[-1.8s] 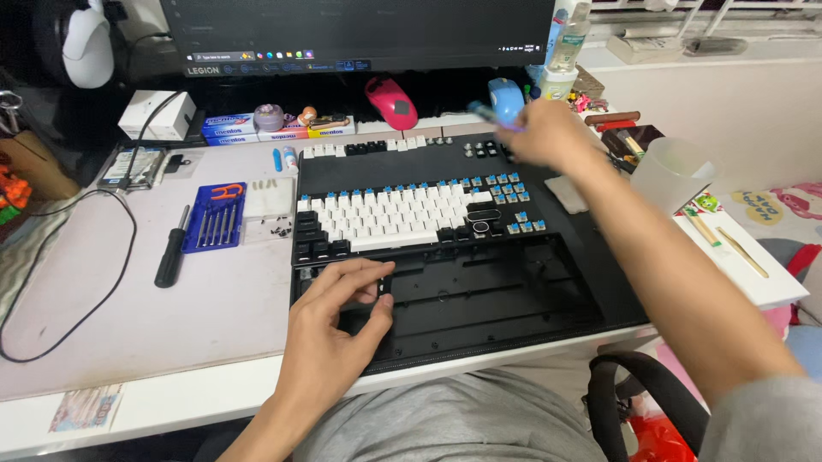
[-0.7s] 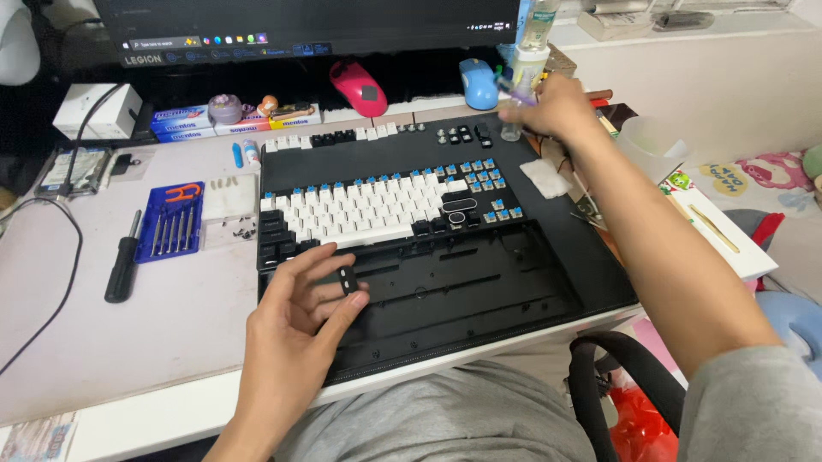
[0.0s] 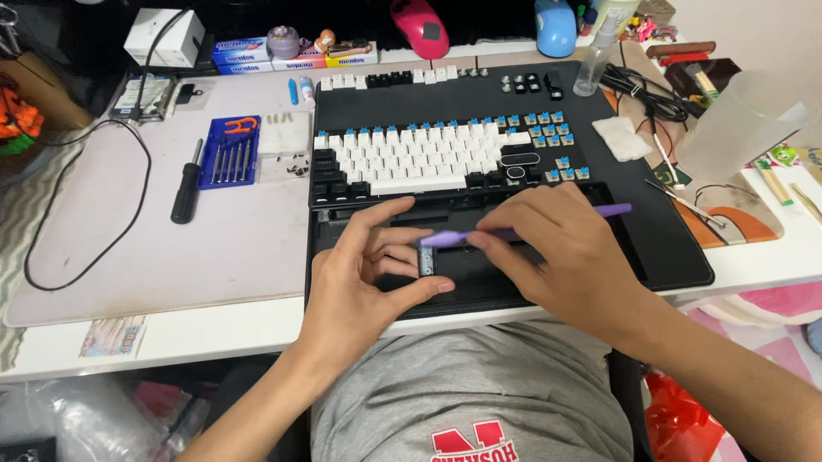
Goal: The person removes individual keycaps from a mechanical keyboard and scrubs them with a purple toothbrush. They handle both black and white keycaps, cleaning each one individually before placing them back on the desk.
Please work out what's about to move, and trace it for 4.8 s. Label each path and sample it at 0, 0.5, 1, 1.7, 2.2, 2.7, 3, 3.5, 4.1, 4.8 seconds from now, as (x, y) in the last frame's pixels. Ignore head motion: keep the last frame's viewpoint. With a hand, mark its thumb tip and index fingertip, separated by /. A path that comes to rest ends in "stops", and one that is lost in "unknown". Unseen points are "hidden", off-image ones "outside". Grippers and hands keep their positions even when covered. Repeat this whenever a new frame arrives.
purple toothbrush: (527, 226) (511, 239) (516, 209) (509, 195) (504, 199) (520, 184) (525, 182) (507, 201) (520, 188) (520, 190)
left hand: (450, 290)/(410, 202) (439, 289)/(411, 204) (438, 289)/(428, 216) (435, 284)/(436, 207) (434, 280)/(436, 205) (435, 281)/(432, 204) (439, 285)/(427, 203) (438, 283)/(409, 208) (436, 280)/(431, 236) (435, 275)/(444, 231)
right hand: (474, 237)/(485, 232) (461, 254)/(472, 249) (465, 239)/(473, 232) (462, 227)/(469, 228) (451, 232)/(462, 232) (463, 219)/(471, 223) (470, 216)/(479, 218) (459, 233)/(466, 229) (468, 213)/(479, 220) (467, 223)/(480, 219)

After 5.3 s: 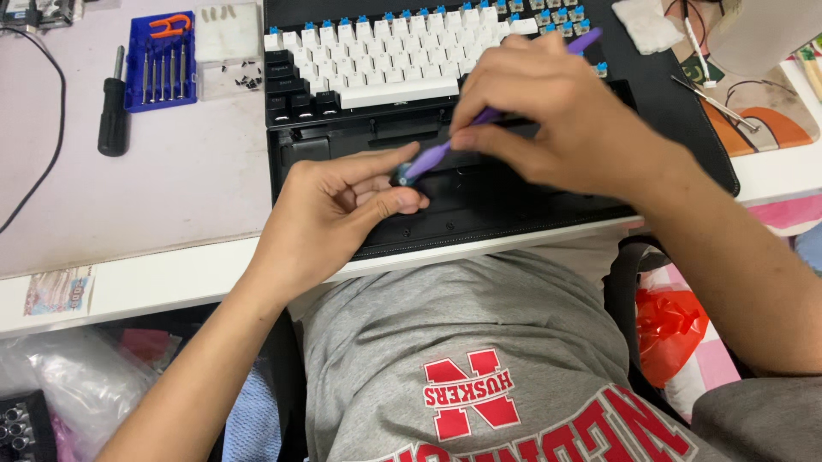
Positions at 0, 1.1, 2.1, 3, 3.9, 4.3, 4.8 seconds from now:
purple toothbrush: (501, 107) (514, 109) (507, 104) (492, 122) (485, 117) (557, 102) (552, 139)
long black keycap: (403, 175) (407, 181) (420, 193) (422, 188) (418, 189) (421, 186) (454, 191)
left hand: (416, 202)/(419, 146) (423, 218)/(400, 164) (425, 226)/(430, 160) (424, 220)/(431, 160) (419, 219)/(429, 160) (431, 225)/(427, 162) (457, 230)/(463, 163)
right hand: (446, 141)/(463, 137) (458, 156)/(470, 155) (458, 145)/(469, 147) (455, 164)/(461, 162) (446, 157)/(451, 159) (509, 134)/(514, 129) (514, 160)/(509, 152)

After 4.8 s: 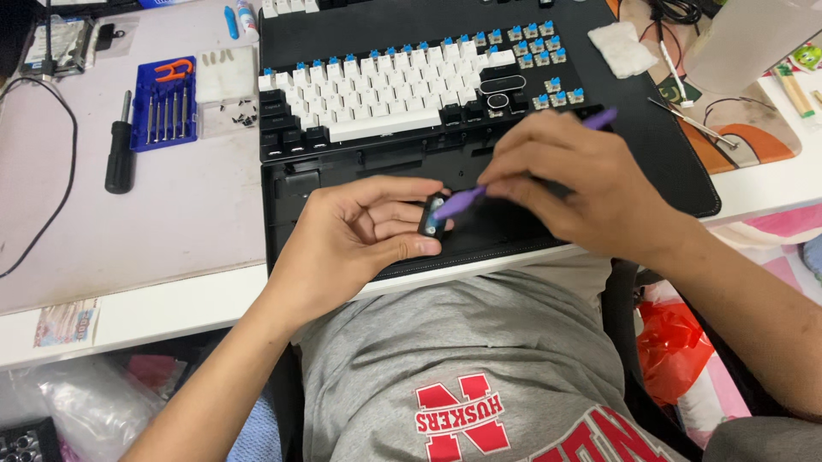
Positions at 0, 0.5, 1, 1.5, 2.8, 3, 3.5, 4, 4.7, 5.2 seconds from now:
purple toothbrush: (524, 164) (520, 163) (540, 165) (517, 172) (496, 184) (517, 161) (513, 166) (496, 186) (509, 194) (513, 178)
long black keycap: (434, 216) (415, 218) (415, 219) (421, 228) (410, 229) (410, 228) (408, 217) (411, 223) (416, 225) (402, 216)
left hand: (437, 253)/(442, 189) (418, 251)/(428, 192) (422, 242)/(426, 192) (429, 260)/(416, 164) (414, 237)/(394, 134) (413, 241)/(401, 142) (414, 227)/(424, 202) (421, 261)/(409, 152) (415, 249)/(394, 124) (412, 239)/(336, 96)
right hand: (490, 185)/(484, 178) (481, 183)/(473, 187) (501, 185)/(490, 182) (480, 186)/(476, 188) (458, 201)/(452, 209) (472, 173)/(465, 177) (477, 176)/(472, 180) (459, 207)/(451, 211) (471, 204)/(457, 226) (477, 186)/(470, 187)

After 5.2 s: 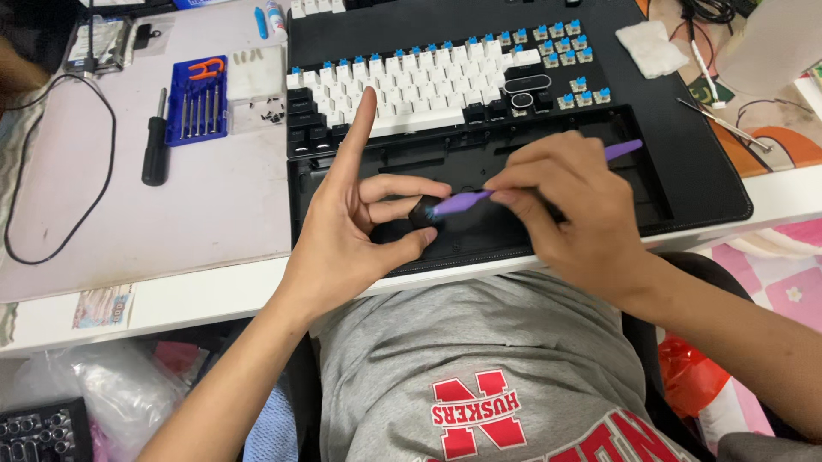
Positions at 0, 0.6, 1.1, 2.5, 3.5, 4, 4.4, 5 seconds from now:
purple toothbrush: (537, 177) (535, 184) (539, 169) (567, 19) (562, 37) (581, 18) (586, 8) (554, 3)
long black keycap: (425, 213) (440, 223) (427, 215) hidden hidden hidden hidden hidden
small white keycap: hidden (293, 7) (293, 7) (293, 7) hidden hidden outside (360, 45)
left hand: (434, 235)/(363, 95) (454, 249)/(410, 119) (442, 227)/(436, 200) (458, 249)/(472, 223) (276, 15)/outside (285, 21)/outside (283, 5)/outside (365, 58)/(364, 31)
right hand: (500, 184)/(493, 185) (493, 193)/(484, 195) (500, 181)/(493, 177) (529, 44)/(515, 37) (539, 52)/(519, 58) (565, 23)/(515, 14) (537, 19)/(532, 21) (520, 49)/(515, 39)

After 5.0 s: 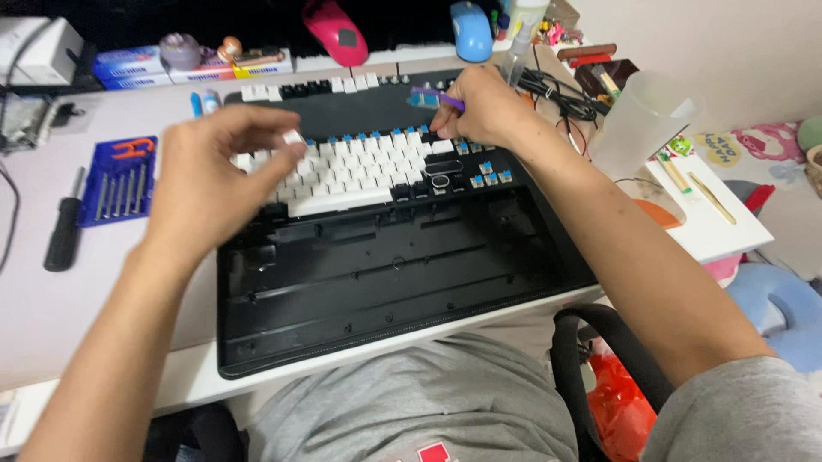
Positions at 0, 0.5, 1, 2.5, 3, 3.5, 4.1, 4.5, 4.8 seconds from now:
purple toothbrush: (462, 104) (484, 119) (485, 120) (456, 125) (472, 132) (429, 248) (420, 253) (435, 234) (429, 240)
small white keycap: (293, 139) (316, 224) (323, 259) (327, 263) (329, 263) (340, 292) (341, 280) (335, 279) (331, 280)
left hand: (299, 147)/(297, 125) (316, 236)/(320, 201) (325, 273)/(327, 240) (328, 280)/(329, 255) (334, 284)/(329, 254) (353, 308)/(342, 268) (355, 306)/(332, 249) (349, 298)/(340, 265) (348, 291)/(330, 236)
right hand: (439, 137)/(434, 129) (461, 124)/(428, 118) (463, 122)/(432, 126) (424, 137)/(459, 135) (449, 125)/(454, 137) (381, 273)/(385, 267) (372, 273)/(382, 268) (390, 244)/(398, 242) (383, 253)/(390, 246)

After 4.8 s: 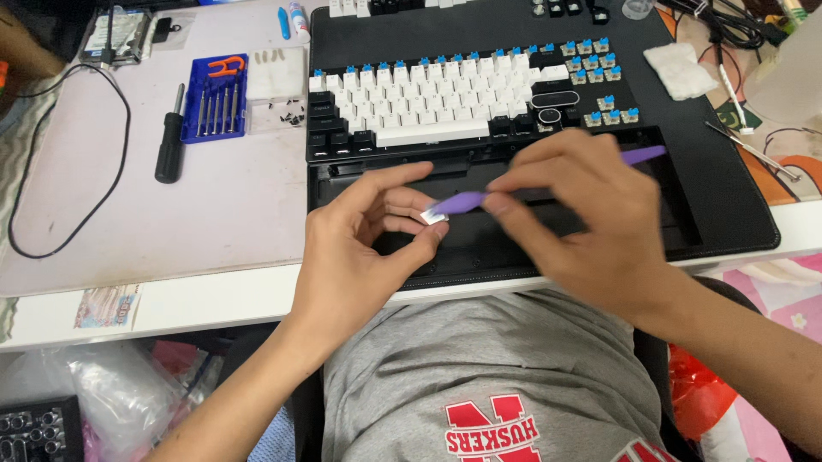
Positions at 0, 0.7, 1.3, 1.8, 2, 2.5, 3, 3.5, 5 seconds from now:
purple toothbrush: (546, 181) (549, 171) (527, 185) (550, 170) (532, 177) (541, 172) (562, 169) (572, 155) (534, 192)
small white keycap: (433, 216) (427, 210) (431, 210) (425, 194) (437, 194) (416, 183) (439, 206) (427, 197) (448, 220)
left hand: (444, 230)/(430, 168) (434, 220)/(418, 155) (439, 225)/(447, 191) (431, 214)/(423, 190) (438, 216)/(430, 199) (423, 201)/(412, 190) (422, 216)/(444, 208) (430, 217)/(437, 201) (438, 234)/(412, 136)
right hand: (488, 192)/(498, 185) (495, 179)/(505, 177) (481, 198)/(486, 193) (498, 180)/(508, 175) (482, 188)/(491, 182) (501, 177)/(506, 172) (503, 189)/(511, 182) (524, 161)/(534, 160) (481, 218)/(492, 215)

